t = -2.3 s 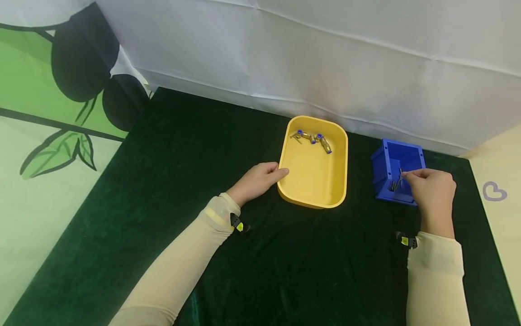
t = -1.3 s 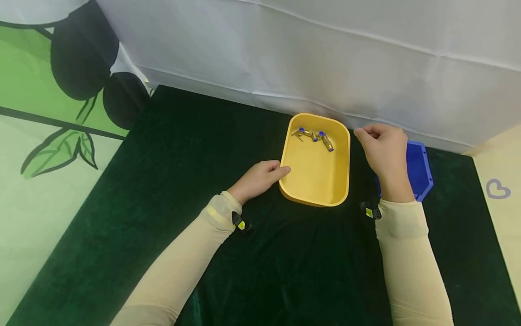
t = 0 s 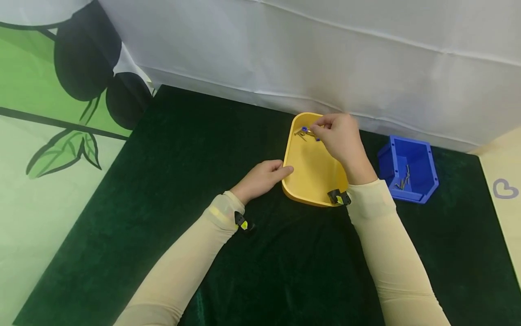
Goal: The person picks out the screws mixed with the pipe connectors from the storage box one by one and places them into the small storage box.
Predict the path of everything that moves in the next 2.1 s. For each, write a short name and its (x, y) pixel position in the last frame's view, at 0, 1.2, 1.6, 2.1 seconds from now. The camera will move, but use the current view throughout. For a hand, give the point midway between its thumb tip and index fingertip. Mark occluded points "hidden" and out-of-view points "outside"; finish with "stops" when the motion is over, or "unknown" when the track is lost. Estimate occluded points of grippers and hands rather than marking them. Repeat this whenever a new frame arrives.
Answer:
right hand: (304, 129) (295, 138) (298, 139) (299, 139)

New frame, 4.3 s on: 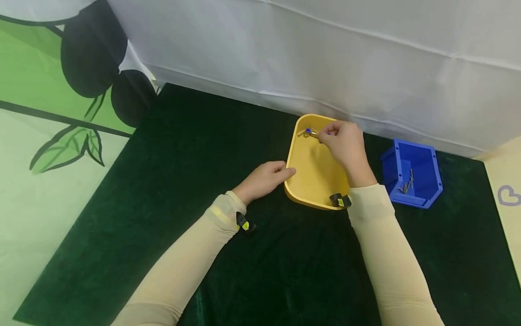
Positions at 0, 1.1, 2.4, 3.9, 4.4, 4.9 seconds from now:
small silver screw: (314, 135) (346, 128) (378, 147) hidden (373, 185) (373, 185)
right hand: (314, 136) (344, 133) (377, 152) (383, 165) (385, 159) (365, 146)

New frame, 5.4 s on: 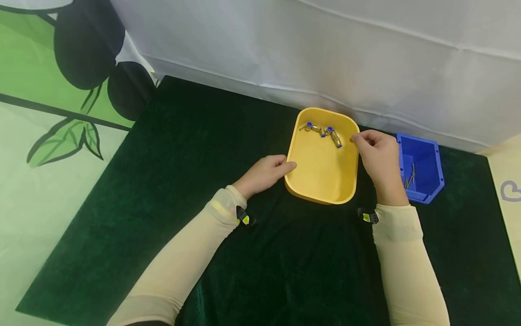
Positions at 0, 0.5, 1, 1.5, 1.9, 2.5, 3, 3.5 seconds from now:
right hand: (345, 137) (345, 142) (331, 135) (327, 135) (327, 136) (332, 132) stops

